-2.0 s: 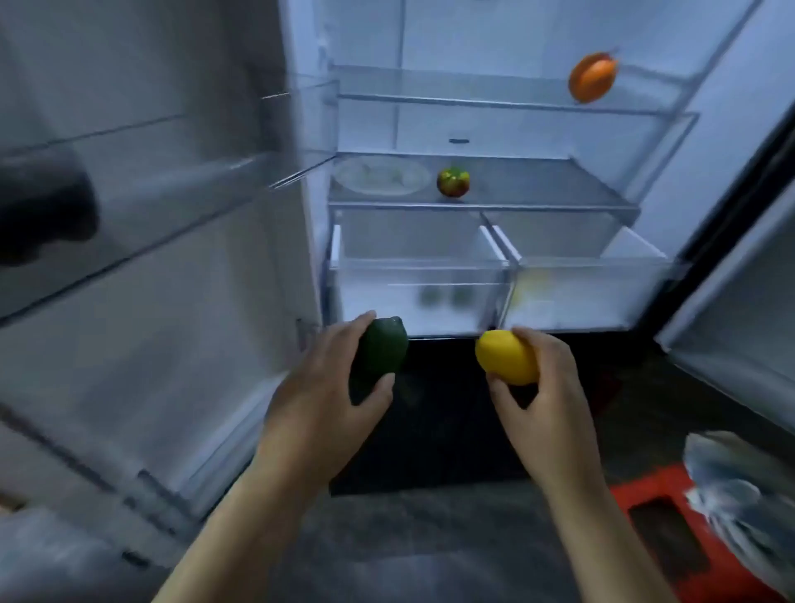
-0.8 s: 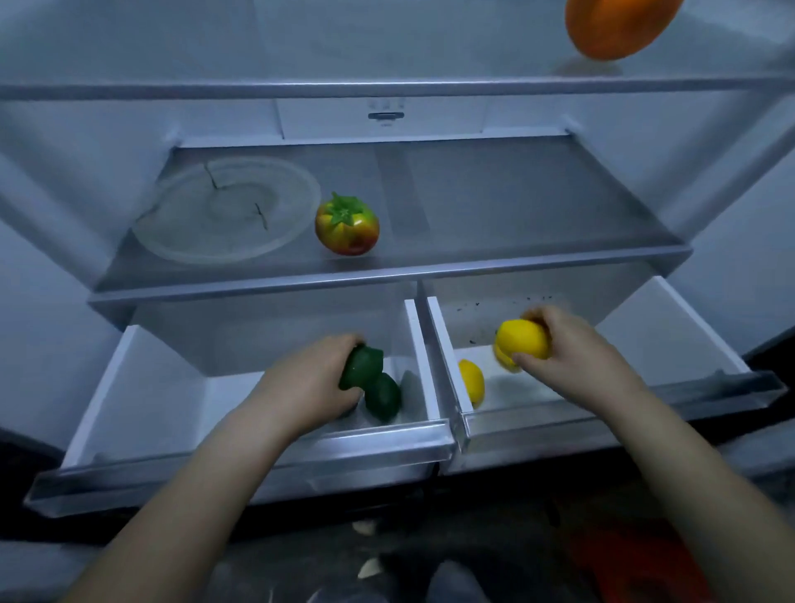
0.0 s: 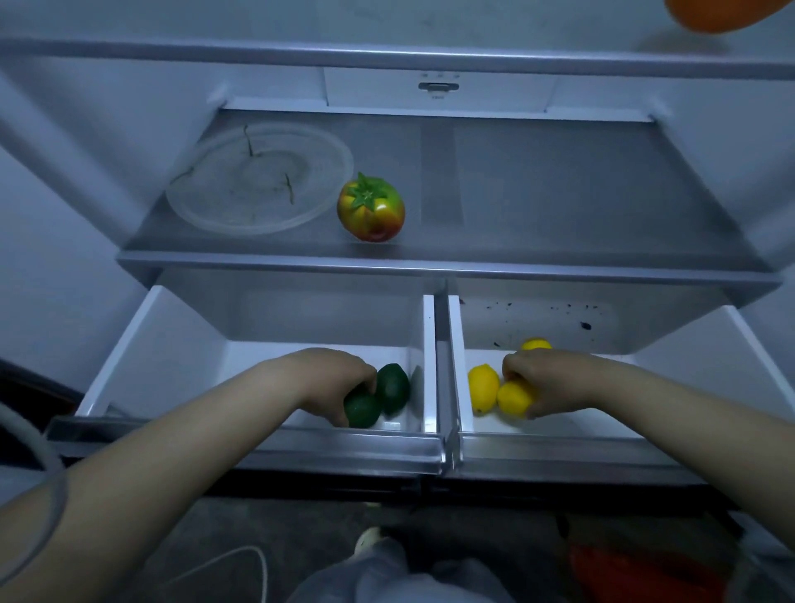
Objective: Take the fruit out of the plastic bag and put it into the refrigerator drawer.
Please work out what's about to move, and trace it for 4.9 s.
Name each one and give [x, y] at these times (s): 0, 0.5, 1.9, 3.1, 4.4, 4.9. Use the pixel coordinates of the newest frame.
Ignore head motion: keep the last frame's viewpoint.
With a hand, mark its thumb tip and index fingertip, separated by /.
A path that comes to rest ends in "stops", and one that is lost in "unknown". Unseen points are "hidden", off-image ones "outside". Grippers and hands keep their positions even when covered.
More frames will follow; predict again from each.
dark green lime: [360, 407] [362, 403] [397, 446] hidden hidden hidden
yellow lemon: [515, 397] [514, 406] [590, 448] hidden hidden hidden
left hand: [350, 418]/[371, 392] [355, 416]/[373, 385] [350, 396]/[298, 332] unknown
right hand: [522, 412]/[511, 382] [521, 409]/[510, 385] [474, 359]/[448, 304] unknown

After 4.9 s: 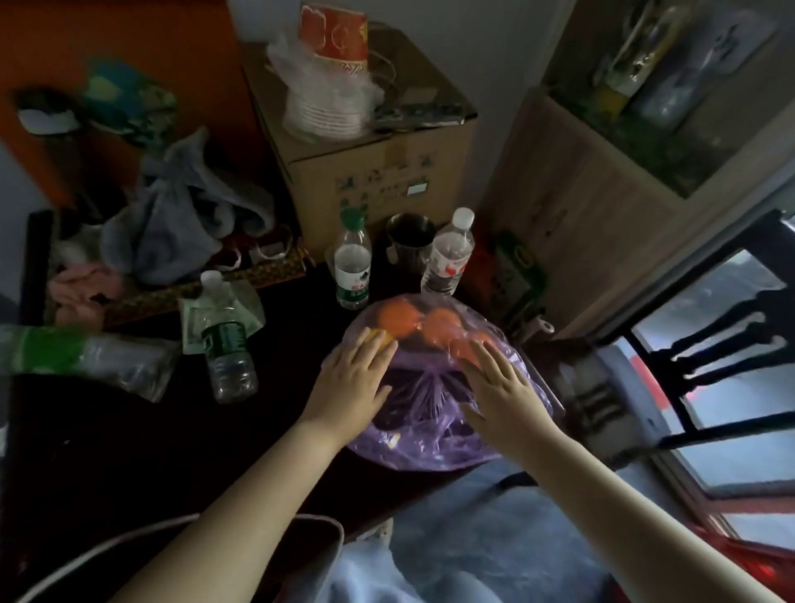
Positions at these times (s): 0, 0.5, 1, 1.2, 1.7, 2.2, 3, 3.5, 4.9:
yellow lemon: [379, 338] [379, 338] [379, 338] [379, 338] [379, 338] [379, 338] [379, 338] [379, 338] [367, 370]
purple plastic bag: [431, 385] [427, 382] [434, 379] [432, 372] [428, 379] [427, 382] [417, 374] [416, 375] [422, 386]
orange: [399, 317] [399, 317] [399, 317] [399, 317] [399, 317] [399, 317] [399, 317] [399, 317] [397, 355]
left hand: [382, 398]/[385, 349] [376, 354]/[378, 346] [364, 301]/[368, 293] [354, 298]/[364, 283] [410, 368]/[410, 347] [355, 377]/[374, 336] [351, 343]/[352, 324] [351, 333]/[351, 313] [364, 390]/[367, 359]
right hand: [466, 420]/[466, 368] [458, 372]/[453, 340] [467, 292]/[463, 290] [458, 281]/[452, 279] [443, 288]/[434, 270] [417, 382]/[390, 364] [438, 313]/[421, 282] [429, 318]/[420, 298] [396, 379]/[401, 337]

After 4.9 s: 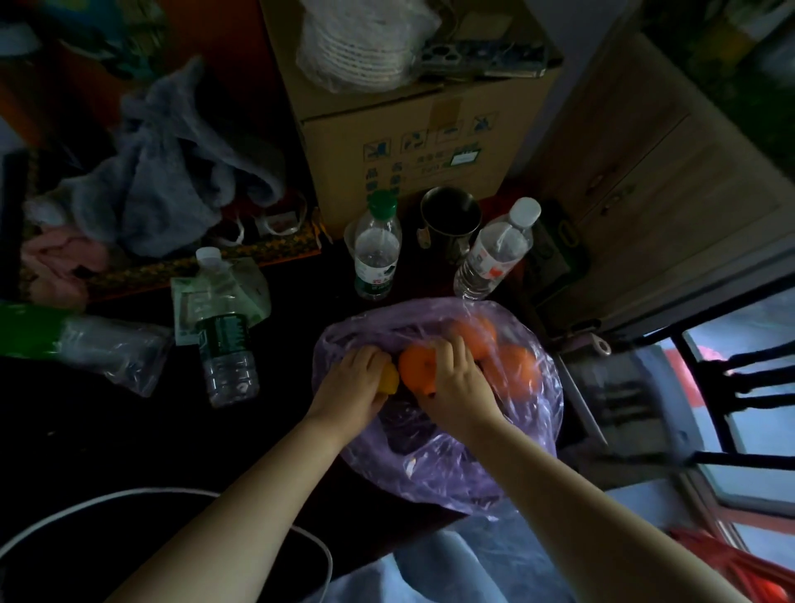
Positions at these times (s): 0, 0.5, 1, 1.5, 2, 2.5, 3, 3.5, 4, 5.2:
yellow lemon: [384, 379] [401, 434] [541, 472] hidden hidden hidden hidden hidden hidden hidden
orange: [421, 369] [447, 418] [651, 490] hidden hidden hidden hidden hidden hidden hidden
left hand: [379, 404]/[385, 369] [398, 457]/[403, 408] [555, 498]/[535, 421] unknown
right hand: [418, 398]/[429, 350] [440, 439]/[449, 381] [604, 529]/[695, 439] unknown

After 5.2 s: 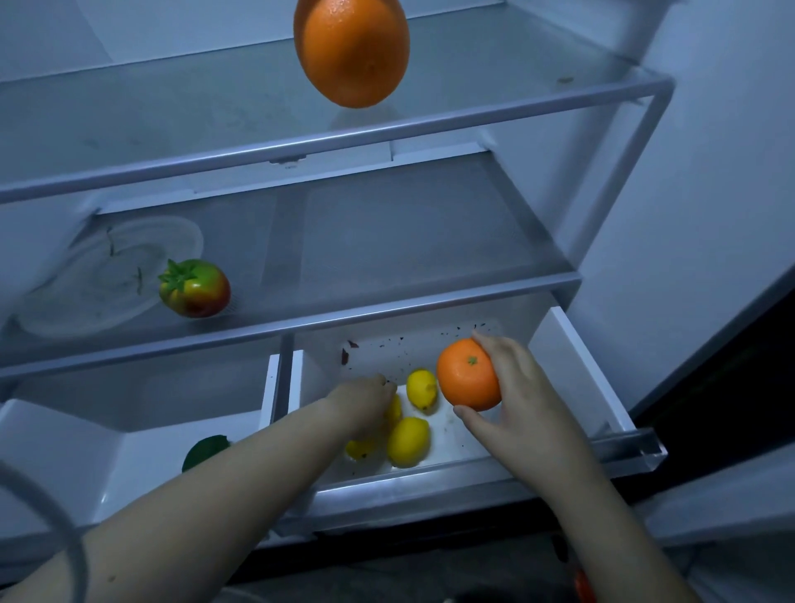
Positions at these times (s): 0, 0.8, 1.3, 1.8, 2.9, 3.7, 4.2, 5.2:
orange: [471, 374] [459, 142] [451, 48] [446, 54] [423, 39] [423, 39] hidden hidden
left hand: [385, 409]/[390, 389] [407, 342]/[418, 292] [294, 182]/[286, 138] [310, 80]/outside [325, 68]/outside [130, 259]/[106, 197] unknown
right hand: [451, 406]/[471, 329] [426, 203]/[481, 42] [418, 72]/outside [411, 65]/outside [368, 136]/[429, 31] [239, 244]/[234, 152] unknown

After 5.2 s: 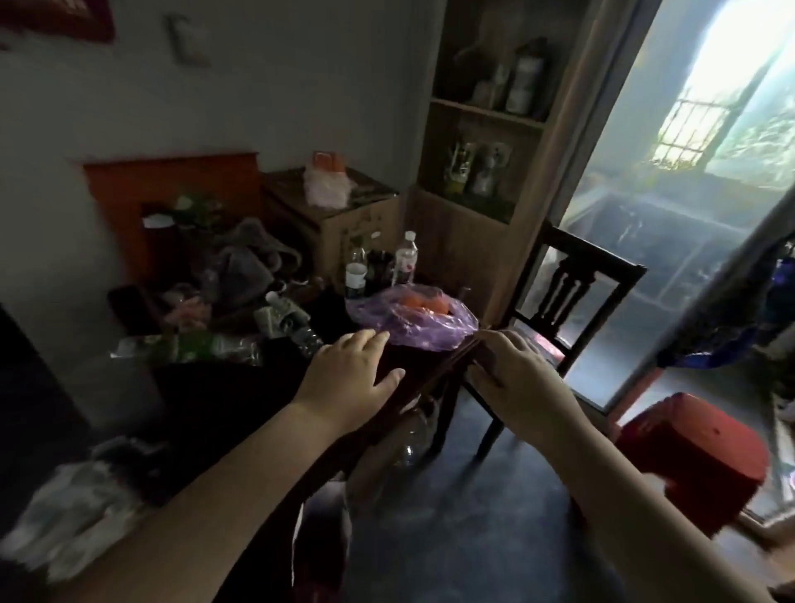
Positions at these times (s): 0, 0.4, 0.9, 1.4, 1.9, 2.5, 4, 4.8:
orange: [411, 302] [411, 302] [411, 302] [411, 302] [413, 300] [410, 306] [422, 275] [525, 275]
orange: [437, 306] [437, 306] [437, 306] [437, 306] [433, 304] [432, 309] [466, 282] [566, 286]
left hand: [402, 363]/[386, 322] [451, 303]/[437, 278] [442, 287]/[430, 275] [420, 300]/[416, 294] [421, 294]/[417, 281] [418, 297]/[411, 284] [438, 281]/[423, 253] [525, 290]/[532, 251]
right hand: [470, 365]/[475, 329] [500, 306]/[498, 282] [470, 295]/[464, 280] [433, 304]/[425, 302] [441, 303]/[434, 290] [432, 302]/[431, 289] [463, 285]/[471, 261] [550, 294]/[580, 262]

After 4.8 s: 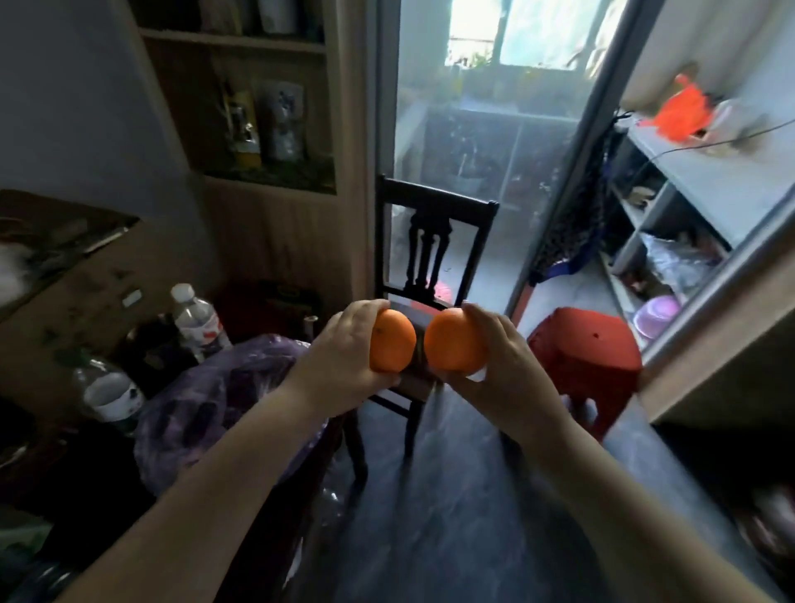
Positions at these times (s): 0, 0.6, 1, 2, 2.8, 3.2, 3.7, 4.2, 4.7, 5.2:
orange: [389, 341] outside hidden hidden hidden hidden hidden hidden hidden hidden

